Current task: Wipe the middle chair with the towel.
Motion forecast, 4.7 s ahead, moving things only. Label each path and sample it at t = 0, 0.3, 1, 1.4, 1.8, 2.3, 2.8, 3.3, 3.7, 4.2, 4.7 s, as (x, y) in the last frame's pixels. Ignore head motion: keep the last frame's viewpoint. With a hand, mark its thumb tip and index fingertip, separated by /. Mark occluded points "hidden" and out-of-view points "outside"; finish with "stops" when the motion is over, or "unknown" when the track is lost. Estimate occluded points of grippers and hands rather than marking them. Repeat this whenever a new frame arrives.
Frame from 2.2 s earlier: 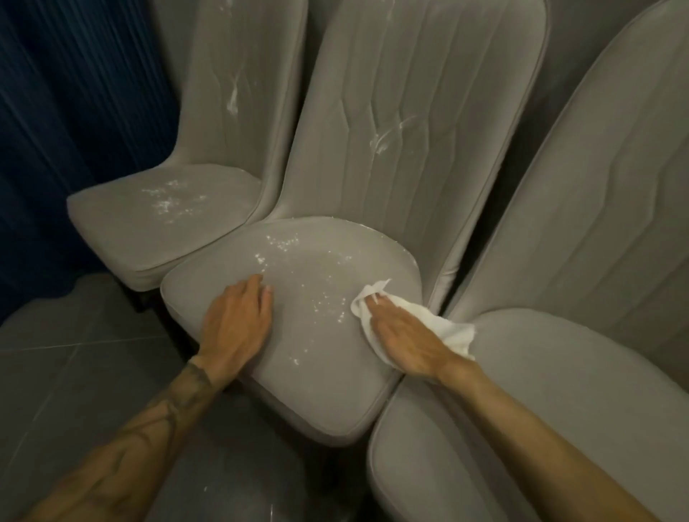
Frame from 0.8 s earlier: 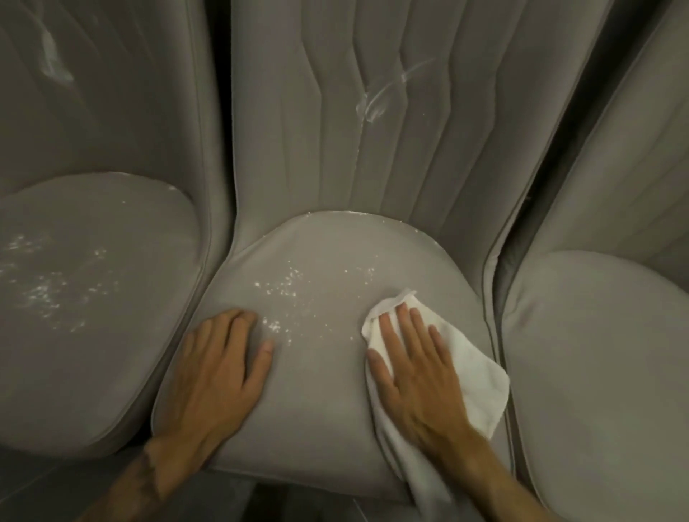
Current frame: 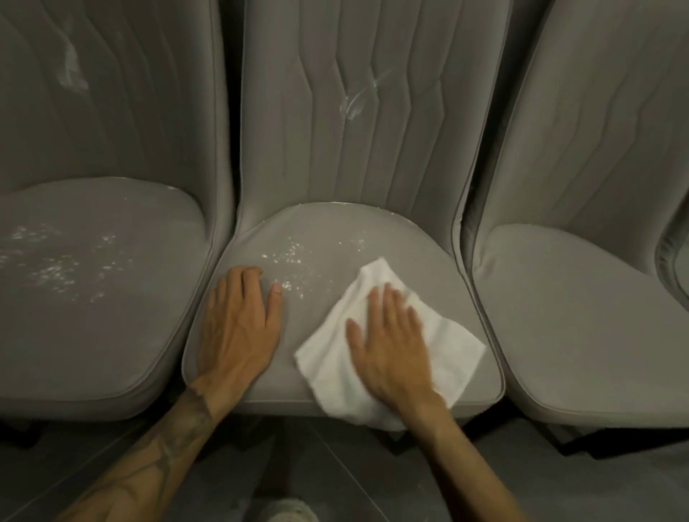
white towel: (385, 347) (447, 331) (409, 318) (395, 302) (366, 283) (350, 268) (343, 256) (311, 263) (317, 270) (293, 339) (418, 368)
left hand: (271, 287)/(261, 281) (270, 287)/(257, 279) (267, 284)/(257, 276) (266, 283)/(257, 275) (265, 285)/(256, 276) (255, 282)/(250, 277) (247, 295)/(236, 287) (236, 294)/(221, 279) (233, 293)/(218, 276) (215, 286)/(223, 268) (241, 299)/(242, 288)
right hand: (355, 317)/(384, 285) (437, 298)/(457, 274) (390, 287)/(395, 259) (368, 276)/(369, 250) (339, 265)/(338, 242) (328, 248)/(327, 227) (317, 239)/(316, 221) (280, 246)/(279, 223) (284, 253)/(282, 229) (238, 332)/(225, 300) (388, 380)/(374, 341)

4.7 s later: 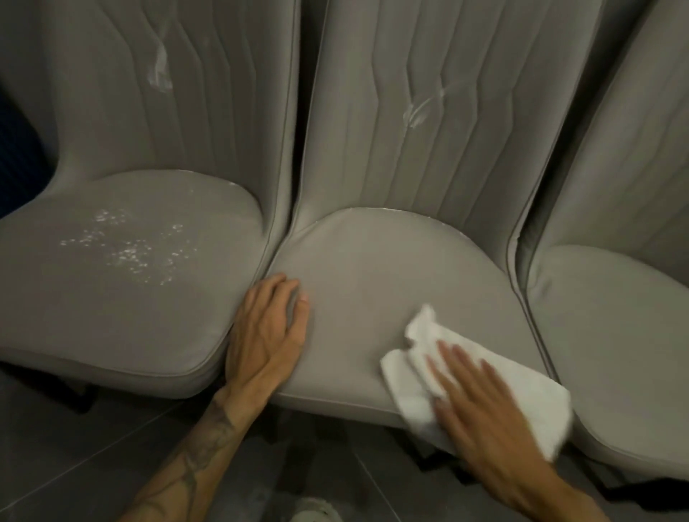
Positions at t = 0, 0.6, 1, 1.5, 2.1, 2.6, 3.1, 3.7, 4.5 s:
white towel: (474, 387) (428, 319) (347, 279) (341, 263) (372, 244) (382, 245) (396, 245) (451, 260) (434, 254)
left hand: (299, 297)/(296, 286) (302, 296)/(293, 271) (304, 293)/(291, 265) (314, 299)/(299, 275) (321, 290)/(300, 275) (322, 239)/(308, 230) (331, 239)/(321, 223) stops
right hand: (441, 395)/(426, 353) (392, 289)/(394, 257) (315, 258)/(312, 232) (314, 237)/(319, 223) (357, 217)/(355, 204) (367, 219)/(364, 202) (384, 219)/(382, 202) (440, 232)/(440, 217) (422, 230)/(432, 218)

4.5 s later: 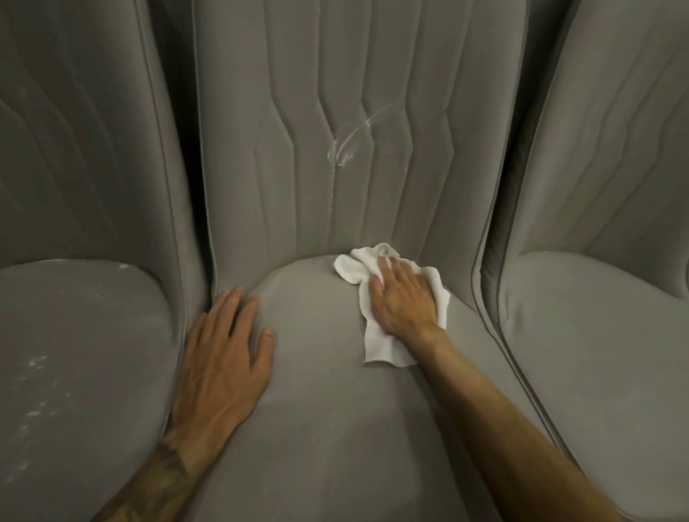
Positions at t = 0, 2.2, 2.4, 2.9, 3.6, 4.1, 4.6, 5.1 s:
white towel: (395, 303) (499, 423) (419, 361) (428, 262) (421, 105) (466, 39) (478, 20) (456, 10)
left hand: (265, 331)/(250, 304) (256, 326)/(239, 296) (257, 327)/(240, 299) (260, 310)/(240, 298) (271, 89)/(253, 21) (265, 89)/(253, 25) (257, 84)/(231, 15) (258, 86)/(233, 16)
right hand: (376, 279)/(384, 259) (458, 375)/(456, 343) (375, 331)/(374, 294) (442, 225)/(464, 193) (407, 81)/(439, 27) (451, 7)/outside outside outside

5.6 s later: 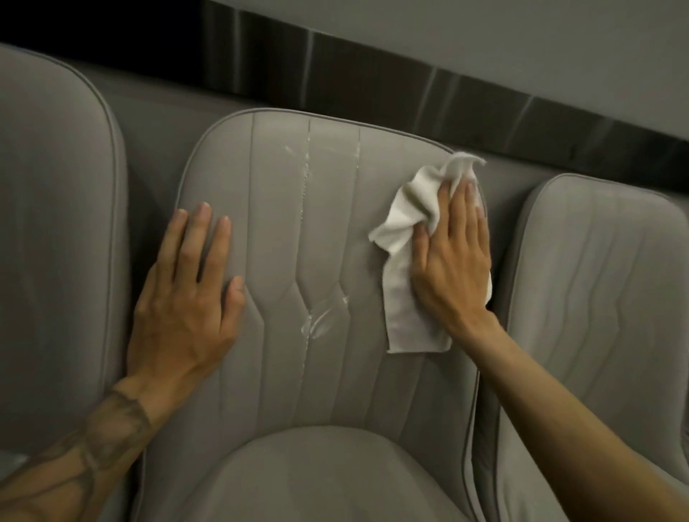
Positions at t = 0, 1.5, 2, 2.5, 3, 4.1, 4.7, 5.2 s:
white towel: (428, 250) (371, 363) (357, 378) (337, 355) (328, 318) (328, 288) (328, 264) (329, 270)
right hand: (423, 226)/(454, 184) (363, 348)/(383, 313) (351, 365)/(368, 329) (320, 344)/(349, 298) (318, 292)/(346, 258) (302, 262)/(340, 224) (314, 229)/(346, 194) (330, 256)/(323, 244)

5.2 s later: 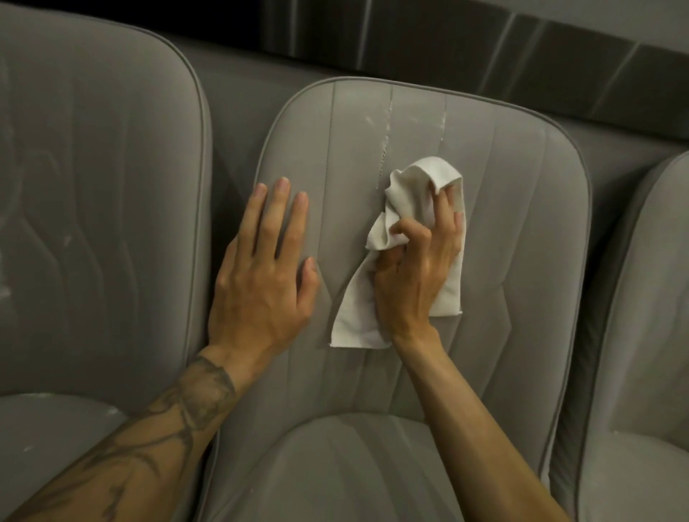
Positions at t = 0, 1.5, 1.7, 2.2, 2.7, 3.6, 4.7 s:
white towel: (404, 253) (423, 144) (374, 228) (382, 234) (374, 190) (286, 330) outside
left hand: (302, 255)/(292, 192) (301, 254)/(289, 192) (302, 252)/(290, 192) (296, 253)/(291, 192) (295, 254)/(291, 193) (284, 346)/(266, 299) outside
right hand: (403, 239)/(400, 225) (397, 111)/(429, 59) (342, 206)/(363, 155) (358, 218)/(365, 170) (342, 169)/(355, 120) (265, 326)/(269, 280) outside

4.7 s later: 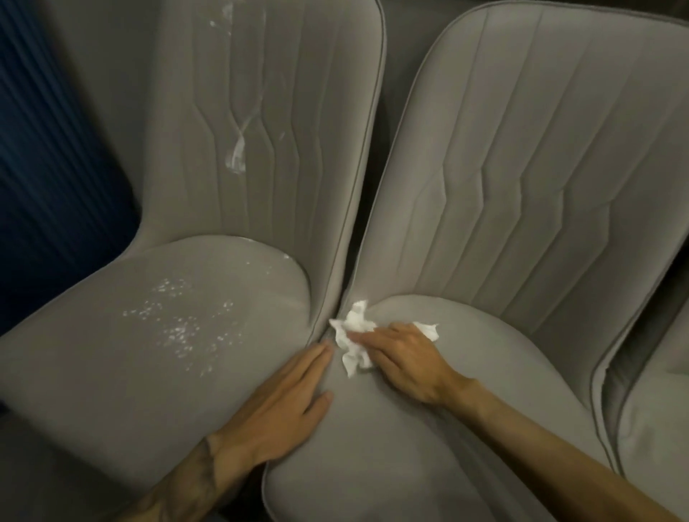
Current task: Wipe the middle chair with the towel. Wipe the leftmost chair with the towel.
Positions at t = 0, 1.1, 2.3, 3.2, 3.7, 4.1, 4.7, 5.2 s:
white towel: (371, 339) (172, 437) (219, 356) (247, 327) (272, 295) (280, 295) (231, 283) (151, 332)
left hand: (331, 387)/(326, 336) (117, 414)/(115, 394) (78, 312)/(63, 289) (85, 310)/(78, 283) stops
right hand: (370, 348)/(350, 334) (177, 412)/(189, 353) (175, 348)/(206, 310) (212, 314)/(240, 284) (251, 279)/(278, 260) (259, 279)/(283, 267) (200, 275)/(229, 256) (120, 322)/(140, 291)

